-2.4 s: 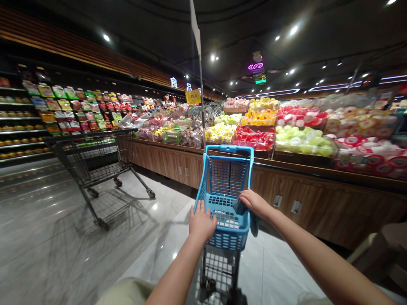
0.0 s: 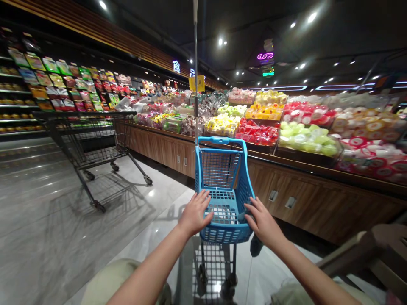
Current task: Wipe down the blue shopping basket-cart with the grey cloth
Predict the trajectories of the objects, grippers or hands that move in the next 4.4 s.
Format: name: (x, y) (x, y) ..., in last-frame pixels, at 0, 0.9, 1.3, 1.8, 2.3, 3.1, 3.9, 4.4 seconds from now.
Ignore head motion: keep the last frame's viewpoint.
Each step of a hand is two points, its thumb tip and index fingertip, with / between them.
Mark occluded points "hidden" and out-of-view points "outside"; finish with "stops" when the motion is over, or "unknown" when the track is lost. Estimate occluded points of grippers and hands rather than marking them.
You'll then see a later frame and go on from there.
grey cloth: (254, 235) (255, 230) (256, 227) (264, 218) (269, 216) (265, 218) (267, 224) (262, 233)
left hand: (213, 212)/(213, 197) (223, 210)/(218, 195) (219, 205)/(218, 199) (230, 210)/(227, 207) (235, 207)/(233, 198) (228, 202)/(231, 198) (226, 204)/(230, 203) (223, 205)/(229, 200)
right hand: (247, 215)/(244, 206) (237, 219)/(234, 214) (252, 218)/(249, 215) (265, 211)/(260, 208) (268, 206)/(262, 205) (266, 211)/(261, 207) (266, 219)/(259, 212) (260, 226)/(253, 220)

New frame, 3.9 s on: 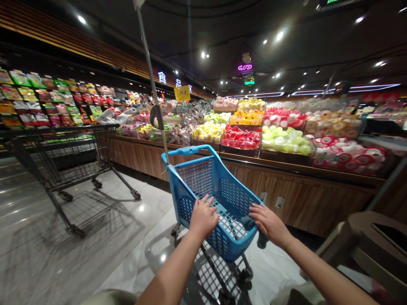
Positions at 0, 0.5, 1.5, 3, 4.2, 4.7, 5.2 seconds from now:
grey cloth: (255, 228) (251, 238) (239, 236) (258, 224) (261, 223) (253, 239) (259, 225)
left hand: (214, 213)/(219, 210) (212, 214)/(217, 208) (215, 212)/(217, 203) (222, 214)/(222, 203) (223, 214)/(225, 209) (222, 217)/(224, 207) (226, 217)/(226, 206)
right hand: (254, 223)/(248, 217) (249, 231)/(242, 226) (241, 239)/(234, 233) (259, 216)/(254, 213) (260, 213)/(254, 211) (254, 232)/(247, 226) (262, 216)/(256, 213)

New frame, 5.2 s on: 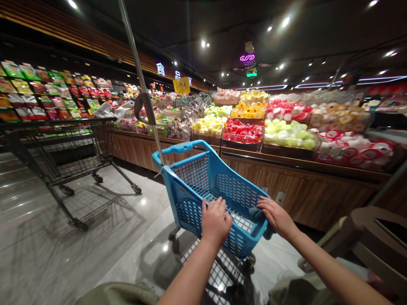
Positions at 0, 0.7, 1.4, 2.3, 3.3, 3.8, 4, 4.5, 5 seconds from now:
grey cloth: (261, 220) (256, 247) (243, 232) (244, 232) (252, 231) (250, 253) (252, 232) (257, 228) (250, 238)
left hand: (227, 212)/(227, 201) (218, 208)/(221, 201) (214, 208)/(219, 200) (213, 209)/(218, 202) (215, 210)/(220, 203) (215, 211)/(220, 204) (217, 210)/(221, 203) (217, 212)/(222, 204) (216, 214)/(221, 206)
right hand: (264, 211)/(258, 208) (247, 231)/(241, 224) (244, 231)/(239, 228) (246, 228)/(240, 225) (253, 226)/(245, 220) (244, 241)/(237, 233) (254, 228)/(248, 221) (258, 221)/(252, 217) (253, 236)/(247, 230)

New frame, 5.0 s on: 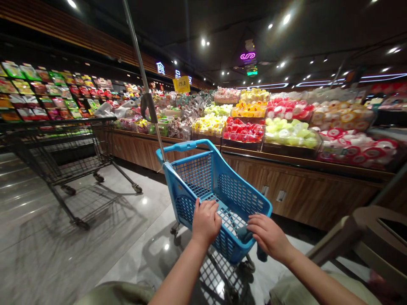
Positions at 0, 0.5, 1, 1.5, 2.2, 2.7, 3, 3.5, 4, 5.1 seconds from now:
blue shopping basket-cart: (215, 201) (213, 201) (215, 202) (211, 202) (212, 204) (211, 199) (210, 197) (210, 195) (211, 196) (211, 198)
grey cloth: (251, 237) (262, 223) (253, 256) (264, 225) (266, 265) (266, 245) (271, 233) (253, 212) (234, 203) (235, 202)
left hand: (216, 213)/(222, 205) (219, 214)/(224, 206) (218, 216)/(223, 207) (226, 219)/(230, 213) (244, 231)/(233, 207) (211, 204)/(206, 193) (215, 204)/(212, 193) (214, 199)/(211, 196) (219, 201)/(217, 195) (224, 203)/(223, 200)
right hand: (253, 236)/(247, 229) (264, 215)/(259, 214) (248, 248)/(241, 242) (268, 216)/(261, 215) (261, 240)/(253, 234) (263, 227)/(256, 223) (266, 208)/(261, 207) (251, 208)/(248, 203) (236, 202)/(233, 197) (242, 212)/(237, 201)

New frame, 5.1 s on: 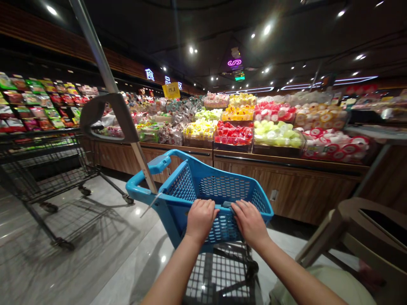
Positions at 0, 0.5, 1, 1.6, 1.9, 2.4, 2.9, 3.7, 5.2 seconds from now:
grey cloth: (230, 206) (245, 208) (223, 204) (256, 213) (231, 207) (249, 211) (232, 208) (255, 213) (238, 209)
right hand: (236, 215)/(231, 205) (250, 214)/(246, 205) (232, 216)/(225, 204) (258, 217)/(254, 207) (240, 217)/(233, 205) (256, 223)/(252, 210) (243, 219)/(235, 205) (263, 223)/(257, 208) (248, 221)/(240, 207)

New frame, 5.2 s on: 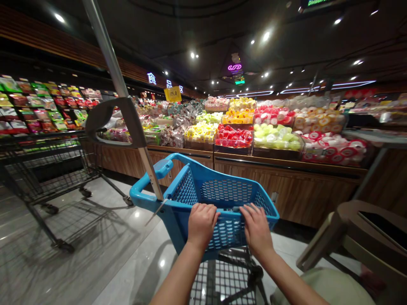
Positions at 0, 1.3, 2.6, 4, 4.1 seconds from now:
grey cloth: (238, 210) (238, 205) (224, 207) (253, 212) (257, 214)
right hand: (248, 222)/(240, 208) (245, 213)/(239, 201) (230, 214)/(226, 206) (257, 218)/(252, 207) (261, 217)/(257, 207)

